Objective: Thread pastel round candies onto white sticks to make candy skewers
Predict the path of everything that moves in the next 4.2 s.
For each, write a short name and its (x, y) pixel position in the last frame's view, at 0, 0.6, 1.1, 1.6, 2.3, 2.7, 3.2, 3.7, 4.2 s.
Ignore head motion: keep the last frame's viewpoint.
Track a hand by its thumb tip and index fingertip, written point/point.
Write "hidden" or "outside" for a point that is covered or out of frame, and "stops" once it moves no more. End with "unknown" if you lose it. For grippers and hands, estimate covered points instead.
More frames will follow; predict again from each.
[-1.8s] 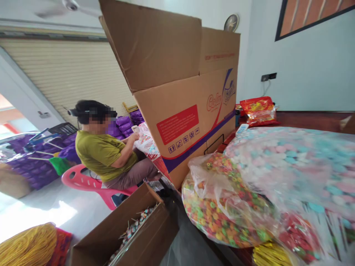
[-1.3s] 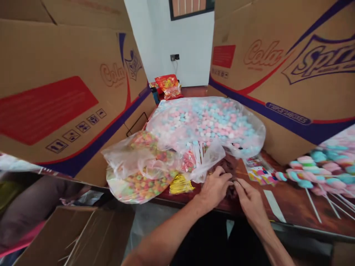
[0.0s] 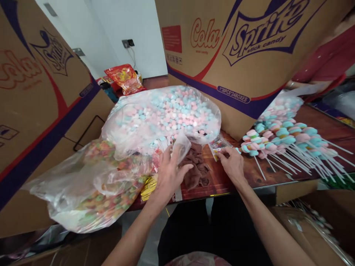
pastel candy skewer: hidden hidden hidden hidden hidden (260, 147) (254, 147) (254, 161) (222, 172)
clear printed candy wrapper: (216, 150) (230, 157) (224, 170) (181, 182) (205, 184) (210, 177) (199, 168) (189, 163) (192, 163)
left hand: (189, 164)/(181, 145) (213, 169)/(216, 160) (200, 167)/(207, 165) (181, 175)/(181, 174) (204, 180)/(199, 177) (209, 174)/(207, 174) (194, 162)/(192, 166) (181, 161)/(182, 162) (186, 160)/(184, 162)
right hand: (220, 152)/(221, 156) (231, 159)/(231, 157) (229, 176)/(224, 175) (187, 191)/(185, 189) (212, 183)/(219, 195) (221, 178)/(225, 196) (259, 145)/(252, 146) (267, 167)/(262, 168) (244, 183)/(238, 183)

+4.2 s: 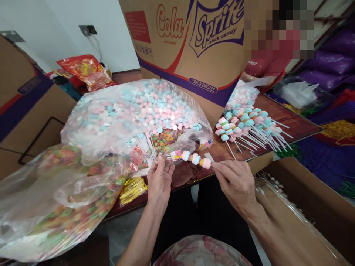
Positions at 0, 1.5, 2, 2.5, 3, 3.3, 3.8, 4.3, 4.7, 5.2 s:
pastel candy skewer: (196, 159) (183, 168) (180, 170) (181, 167) (184, 168) (185, 166) (184, 168) (184, 168) (190, 167) (193, 164)
clear printed candy wrapper: (170, 156) (168, 160) (171, 160) (172, 159) (174, 160) (173, 155) (171, 155) (175, 156) (183, 157) (185, 155)
left hand: (163, 154)/(162, 157) (167, 154)/(168, 156) (170, 155)/(174, 157) (171, 155)/(177, 159) (176, 156)/(178, 161) (179, 155)/(182, 158) (171, 145)/(176, 152) (174, 148)/(181, 155) (185, 147)/(188, 155) (191, 150)/(193, 155)
right hand: (216, 165)/(211, 166) (199, 176)/(194, 180) (189, 180)/(190, 189) (194, 175)/(191, 181) (197, 176)/(194, 180) (194, 172)/(195, 185) (194, 175)/(196, 184) (196, 178)/(193, 186) (196, 176)/(200, 186) (196, 173)/(199, 182)

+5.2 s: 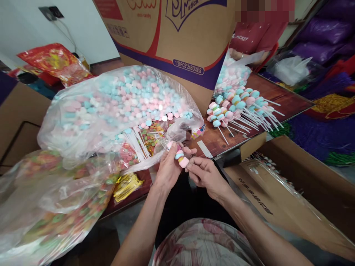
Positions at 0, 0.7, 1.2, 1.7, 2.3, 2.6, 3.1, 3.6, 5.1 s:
pastel candy skewer: (180, 156) (181, 153) (179, 156) (200, 146) (198, 134) (197, 136) (204, 133) (199, 150) (190, 155)
clear printed candy wrapper: (172, 147) (167, 146) (164, 148) (163, 146) (182, 150) (178, 152) (176, 150) (171, 143) (173, 148)
left hand: (178, 141)/(182, 146) (163, 140)/(168, 140) (159, 145)/(160, 146) (159, 143)/(156, 145) (177, 146)/(176, 147) (169, 146)/(172, 150) (166, 145)/(166, 148) (160, 141)/(163, 144) (167, 142)/(169, 147)
right hand: (185, 164)/(190, 172) (193, 162)/(194, 168) (191, 163)/(193, 174) (204, 160)/(206, 166) (191, 152)/(195, 158) (190, 149)/(194, 162) (199, 146)/(198, 155) (213, 166)/(207, 167) (204, 162)/(205, 171)

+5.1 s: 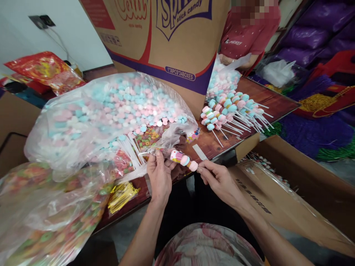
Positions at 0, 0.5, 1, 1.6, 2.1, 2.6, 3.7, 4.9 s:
pastel candy skewer: (185, 160) (184, 159) (181, 160) (180, 160) (178, 158) (177, 157) (181, 151) (171, 153)
clear printed candy wrapper: (169, 154) (171, 153) (172, 151) (169, 151) (170, 151) (169, 150) (174, 144) (169, 151)
left hand: (162, 149)/(164, 153) (171, 150)/(173, 150) (173, 150)/(178, 150) (168, 146)/(171, 147) (174, 147)/(178, 150) (170, 145)/(179, 149) (185, 150)/(188, 150) (169, 139)/(175, 145)
right hand: (199, 166)/(201, 176) (199, 166)/(197, 173) (189, 170)/(193, 176) (194, 169)/(193, 178) (189, 167)/(185, 157) (194, 170)/(180, 158) (194, 164)/(188, 157) (190, 171)/(188, 176)

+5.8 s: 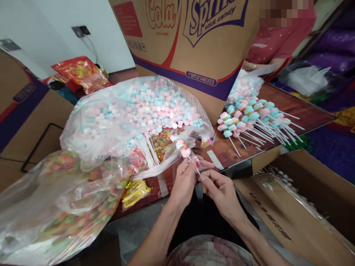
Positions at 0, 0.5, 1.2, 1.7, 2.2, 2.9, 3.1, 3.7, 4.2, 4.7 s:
pastel candy skewer: (181, 147) (153, 157) (128, 159) (160, 149) (167, 147) (171, 151) (175, 156) (178, 150) (185, 151) (216, 167)
clear printed candy wrapper: (181, 147) (153, 157) (128, 159) (160, 149) (167, 147) (171, 151) (175, 156) (178, 150) (185, 151) (216, 167)
gold twist tie: hidden hidden (152, 141) (161, 164) (170, 163) (160, 164) (172, 174) hidden hidden hidden
left hand: (197, 157)/(202, 158) (164, 173)/(171, 166) (134, 170)/(133, 177) (160, 164)/(157, 165) (166, 162)/(168, 163) (167, 164)/(164, 170) (170, 171)/(168, 176) (178, 167)/(177, 166) (189, 165)/(185, 165) (204, 167)/(208, 177)
right hand: (201, 176)/(203, 188) (169, 174)/(173, 190) (156, 144)/(154, 147) (165, 165)/(166, 170) (173, 163)/(174, 169) (171, 166)/(174, 171) (174, 170)/(174, 173) (179, 164)/(183, 170) (194, 169)/(185, 170) (220, 169)/(215, 174)

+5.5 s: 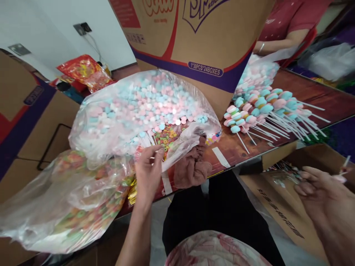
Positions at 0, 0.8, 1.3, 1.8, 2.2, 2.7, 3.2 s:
clear printed candy wrapper: hidden hidden hidden (217, 152) (226, 158) (219, 152) (213, 152)
large clear bag of pastel candies: (145, 113) (136, 115) stops
left hand: (163, 151)/(166, 150) (176, 151)/(182, 148) (175, 154)/(180, 146) (219, 154)/(223, 153) (228, 151)/(223, 149) (218, 149)/(216, 146) (210, 145)/(206, 144)
right hand: (307, 166)/(301, 169) (194, 173)/(190, 168) (214, 137)/(213, 136) (225, 148)/(221, 151) (236, 162)/(236, 154) (233, 153)/(237, 170) (227, 147)/(233, 163)

